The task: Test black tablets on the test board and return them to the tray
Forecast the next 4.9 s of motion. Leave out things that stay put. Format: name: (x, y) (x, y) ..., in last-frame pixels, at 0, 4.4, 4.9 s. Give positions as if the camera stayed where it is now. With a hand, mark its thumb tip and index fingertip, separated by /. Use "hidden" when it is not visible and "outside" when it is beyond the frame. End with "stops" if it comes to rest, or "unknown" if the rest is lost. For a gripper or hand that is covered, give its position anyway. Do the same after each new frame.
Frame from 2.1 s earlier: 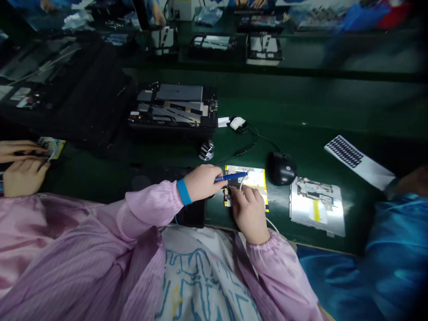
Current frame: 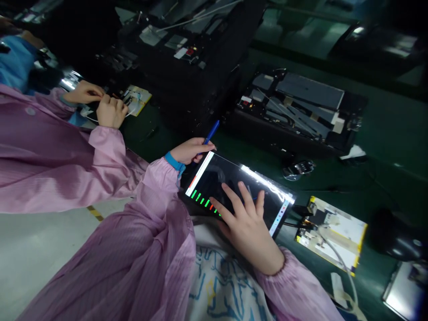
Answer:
left hand: (216, 147)/(214, 150) (214, 149)/(217, 143) (219, 157)/(215, 147)

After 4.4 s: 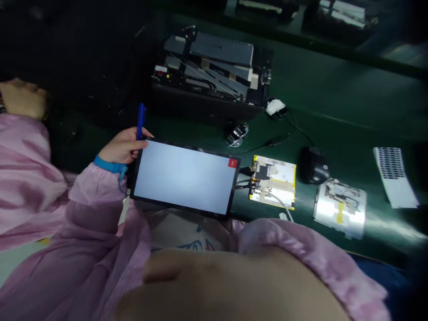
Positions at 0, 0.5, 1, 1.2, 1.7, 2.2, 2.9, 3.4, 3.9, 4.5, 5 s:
black tablet: (185, 178) (182, 185) (180, 185) (183, 184) (187, 183) (189, 186) (189, 184) (189, 185) (188, 183) (184, 181) (184, 179)
blue pen: (140, 123) (139, 130) (141, 127) (141, 126) (143, 126) (143, 130) (143, 132) (143, 131) (143, 131) (140, 126) (139, 121)
white cable: (284, 205) (284, 205) (284, 205) (284, 205) (284, 205) (284, 205) (284, 205) (284, 205) (284, 205) (278, 202) (273, 199)
clear protective film: hidden (173, 188) (174, 185) (174, 179) (192, 175) (210, 172) (188, 184) hidden hidden hidden hidden
left hand: (150, 144)/(150, 136) (154, 151)/(150, 142) (151, 141)/(150, 141) (152, 139)/(151, 140) (152, 138)/(151, 140) (150, 136)/(152, 143) (145, 127)/(152, 143) (146, 128)/(152, 144) (147, 130)/(152, 143) (150, 132)/(149, 139) (147, 135)/(148, 137)

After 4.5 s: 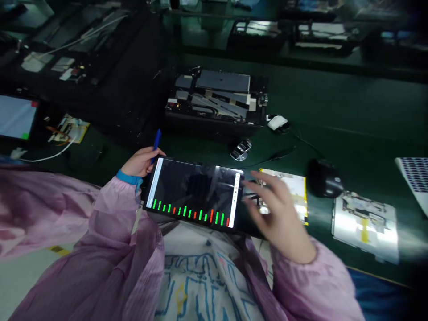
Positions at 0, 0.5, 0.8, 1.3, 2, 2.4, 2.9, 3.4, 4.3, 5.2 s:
blue pen: (156, 144) (156, 141) (157, 138) (158, 137) (158, 137) (159, 136) (160, 135) (155, 139) stops
white cable: (284, 218) (286, 212) (306, 235) (298, 224) (297, 227) (296, 225) (293, 224) (291, 230) (295, 231) hidden
black cable: (281, 154) (281, 154) (281, 154) (281, 154) (281, 154) (281, 154) (281, 154) (281, 154) (281, 154) (272, 157)
right hand: (247, 200)/(241, 188) (267, 209)/(264, 210) (256, 204)/(249, 203) (248, 203)/(245, 200) (251, 203)/(245, 201) (251, 203)/(245, 200) (249, 201)/(243, 200) (246, 207)/(248, 204) (244, 211)/(239, 206) (258, 166)/(255, 157)

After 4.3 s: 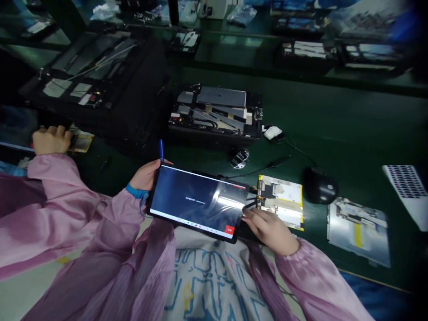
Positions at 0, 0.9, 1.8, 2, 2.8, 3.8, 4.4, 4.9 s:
black tablet: (197, 202) (195, 200) (194, 198) (192, 196) (190, 196) (196, 199) (201, 203) (200, 203)
white cable: (294, 236) hidden (296, 216) stops
black cable: (276, 162) (270, 164) (277, 165) (276, 165) (275, 165) (269, 169) (268, 171) hidden
left hand: (164, 157)/(171, 163) (163, 156)/(169, 162) (160, 155)/(168, 160) (158, 153)/(168, 159) (155, 155)/(167, 158) (163, 153)/(168, 160) (165, 159)/(170, 165) (164, 158)/(171, 165)
right hand: (245, 218)/(240, 213) (257, 174)/(255, 166) (255, 213)/(248, 209) (249, 213)/(244, 212) (251, 215)/(246, 214) (246, 216)/(243, 209) (244, 218)/(242, 215) unknown

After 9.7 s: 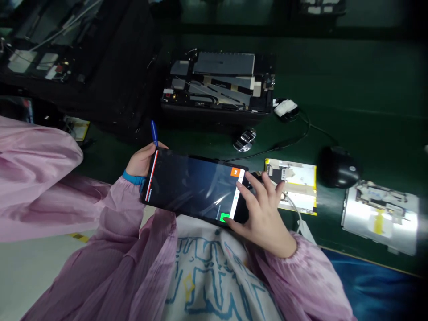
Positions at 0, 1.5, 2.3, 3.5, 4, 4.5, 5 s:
blue pen: (154, 135) (154, 132) (152, 133) (148, 132) (149, 133) (147, 136) (146, 137)
left hand: (158, 144)/(165, 149) (157, 142)/(163, 145) (157, 143)/(161, 147) (156, 143)/(157, 148) (156, 143)/(157, 148) (156, 152)/(156, 149) (157, 154)/(155, 150)
right hand: (232, 212)/(242, 182) (276, 181)/(266, 177) (263, 197)/(259, 198) (275, 183)/(270, 184) stops

